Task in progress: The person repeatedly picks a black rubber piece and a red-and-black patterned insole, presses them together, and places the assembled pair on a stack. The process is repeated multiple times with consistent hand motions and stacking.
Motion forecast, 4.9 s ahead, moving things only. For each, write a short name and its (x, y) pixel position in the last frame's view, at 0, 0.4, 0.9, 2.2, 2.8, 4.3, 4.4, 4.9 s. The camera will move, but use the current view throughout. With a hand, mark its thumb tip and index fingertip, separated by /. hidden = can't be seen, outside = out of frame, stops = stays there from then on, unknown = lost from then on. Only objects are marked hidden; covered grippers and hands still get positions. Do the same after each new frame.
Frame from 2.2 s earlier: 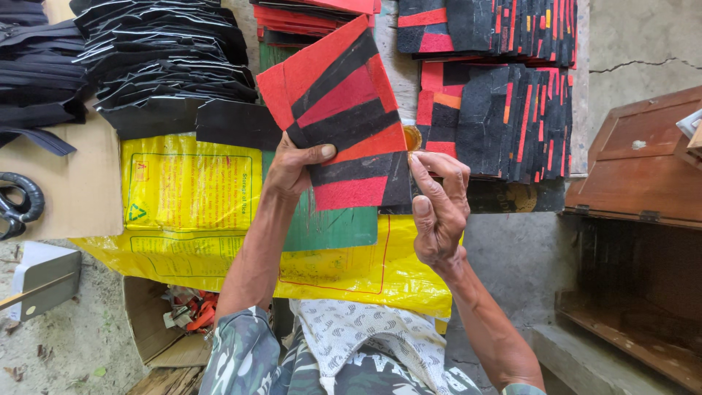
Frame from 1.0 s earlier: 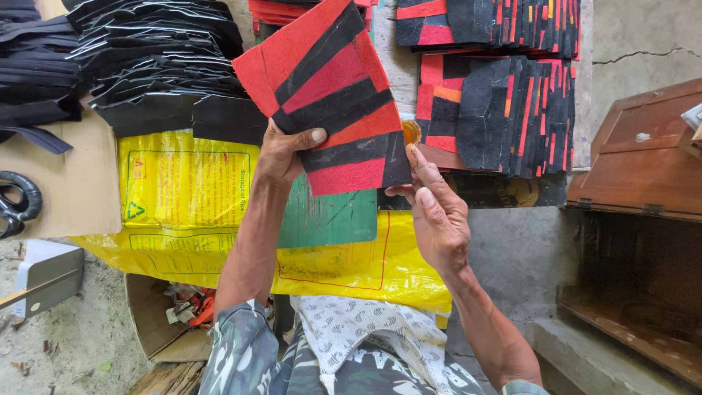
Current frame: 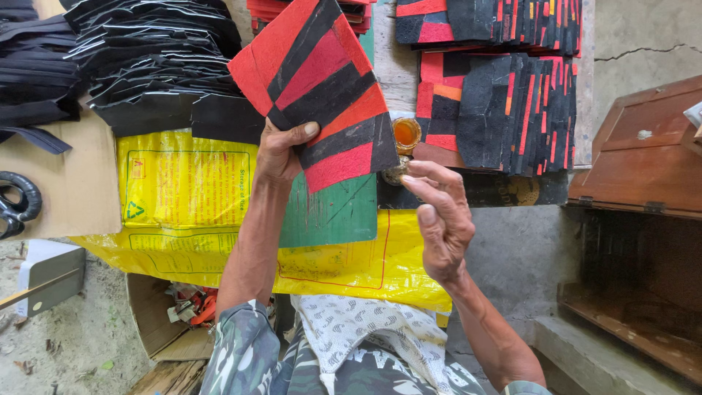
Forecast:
red panel with fanned black stripes: (319, 93) (336, 107) (330, 92) outside outside (432, 12) stops
black rubber piece: (231, 118) (231, 118) (231, 118) (231, 118) (231, 118) (322, 138) (315, 141) (316, 137)
left hand: (314, 128)/(309, 89) (326, 141)/(324, 103) (320, 129)/(315, 87) outside outside (270, 141)/(288, 131) (290, 153)/(301, 145) (310, 125)/(274, 96)
right hand: (423, 204)/(409, 176) (423, 183)/(413, 135) (439, 208)/(426, 178) (483, 1)/outside outside (425, 152)/(406, 145) stops

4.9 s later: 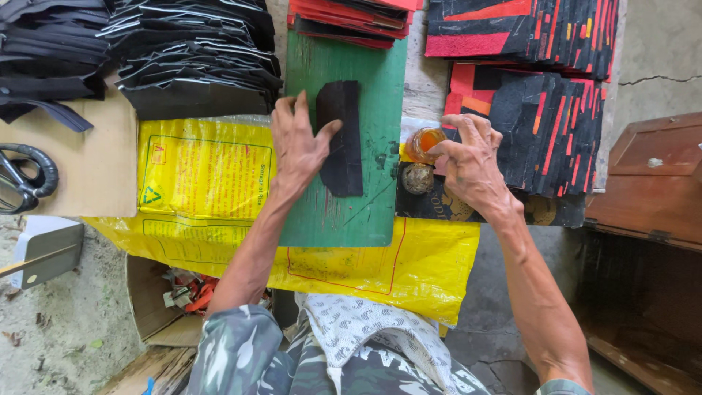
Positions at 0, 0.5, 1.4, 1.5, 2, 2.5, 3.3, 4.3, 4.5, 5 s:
black rubber piece: (340, 138) (344, 143) (400, 209) (400, 209) (400, 206) (398, 194) (399, 184) (411, 172) (408, 166) (405, 160)
left hand: (336, 126)/(303, 94) (351, 136)/(342, 93) (413, 203)/(419, 153) (413, 203)/(420, 153) (414, 199)/(419, 149) (412, 186)/(412, 135) (413, 178)/(410, 127) (425, 186)/(423, 122) (424, 182)/(419, 118) (421, 176)/(412, 111)
right hand: (444, 165)/(431, 156) (459, 160)/(437, 152) (440, 171)/(454, 141) (442, 172)/(454, 140) (440, 177)/(451, 145) (446, 201)/(443, 173) (432, 201)/(435, 163) (445, 191)/(448, 147) (445, 195)/(444, 153) (448, 204)/(440, 165)

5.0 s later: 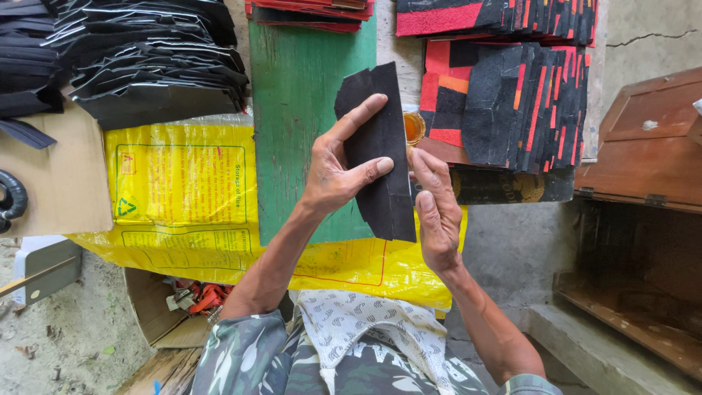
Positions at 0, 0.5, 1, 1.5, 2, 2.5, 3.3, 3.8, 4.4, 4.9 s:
black rubber piece: (377, 151) (366, 139) (350, 131) (355, 128) (366, 122) (384, 125) (371, 113) (372, 113) (368, 111) (367, 100)
left hand: (394, 167)/(380, 99) (380, 152)/(359, 99) (366, 163)/(356, 117) (363, 163)/(359, 122) (378, 171)/(372, 118) (392, 177)/(390, 120) (385, 166)/(376, 110) (387, 166)/(378, 110) (384, 163)/(375, 106) (390, 166)/(373, 94)
right hand: (423, 194)/(413, 153) (451, 190)/(420, 180) (428, 147)/(410, 128) (431, 151)/(416, 142) (426, 148)/(415, 148) (418, 153)/(423, 113) (409, 181)/(402, 158) (410, 176)/(402, 143) (428, 184)/(410, 174) (409, 215)/(406, 155)

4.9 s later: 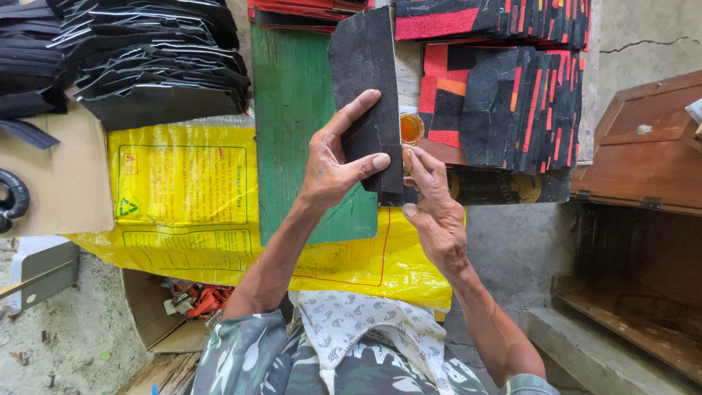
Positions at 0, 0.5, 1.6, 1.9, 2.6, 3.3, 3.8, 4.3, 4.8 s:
black rubber piece: (367, 100) (365, 96) (364, 97) (378, 114) (447, 105) outside outside outside outside
left hand: (390, 164)/(373, 94) (387, 157)/(368, 92) (382, 155)/(368, 92) (386, 169)/(380, 105) (423, 137)/(434, 99) outside outside (400, 6)/outside outside
right hand: (409, 213)/(406, 153) (408, 212)/(403, 163) (423, 200)/(400, 189) (419, 184)/(398, 166) (672, 120)/outside (517, 189)/(572, 150) (510, 188)/(553, 151) (427, 157)/(414, 140) (420, 155)/(410, 146)

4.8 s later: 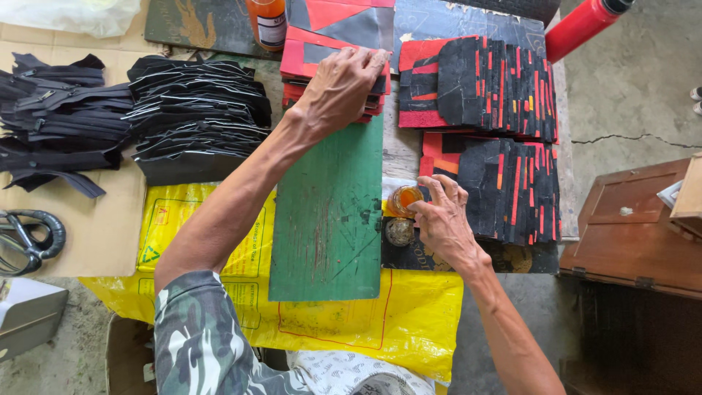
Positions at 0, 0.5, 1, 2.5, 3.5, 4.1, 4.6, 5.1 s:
red panel with angular black patches: (338, 33) (278, 15) (309, 215) (381, 253) (380, 252) (375, 245) (370, 234) (370, 229)
left hand: (360, 82)/(376, 52) outside (264, 241)/(269, 222) (356, 257)/(359, 239) (354, 256)/(358, 239) (351, 252)/(355, 234) (352, 244)/(353, 227) (352, 240)/(354, 221)
right hand: (420, 218)/(411, 210) (423, 218)/(411, 208) (423, 216)/(411, 206) (448, 224)/(458, 199) (448, 227)/(453, 199) (442, 237)/(445, 205) (430, 243)/(434, 214) (442, 250)/(440, 218)

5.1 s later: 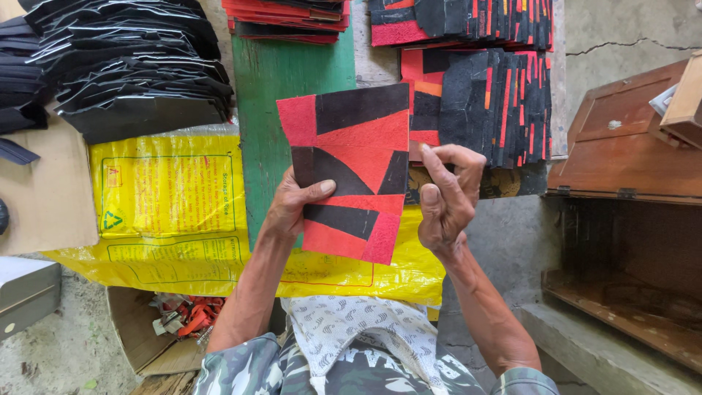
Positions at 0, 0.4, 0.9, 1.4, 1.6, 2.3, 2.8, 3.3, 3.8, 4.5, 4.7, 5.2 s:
red panel with angular black patches: (349, 171) (357, 184) (348, 165) (335, 154) (322, 149) (329, 145) (340, 145) (337, 143) (336, 139) (333, 137) (327, 131) (335, 139)
left hand: (330, 185)/(330, 164) (336, 194)/(338, 177) (330, 181)/(330, 163) (319, 173)/(319, 154) (308, 181)/(305, 144) (314, 178)/(317, 144) (322, 179)/(325, 150) (321, 176)/(322, 144) (320, 173)/(321, 141) (320, 170)/(319, 139) (316, 167)/(316, 135) (321, 172)/(322, 143)
right hand: (425, 186)/(422, 151) (435, 159)/(430, 111) (413, 187)/(411, 147) (426, 188)/(407, 174) (411, 149)/(404, 139) (400, 149)/(393, 142) (403, 154)/(402, 121) (403, 164)/(400, 136) (403, 177)/(397, 143) (401, 179)/(397, 150) (400, 184)/(395, 157) (414, 173)/(408, 130)

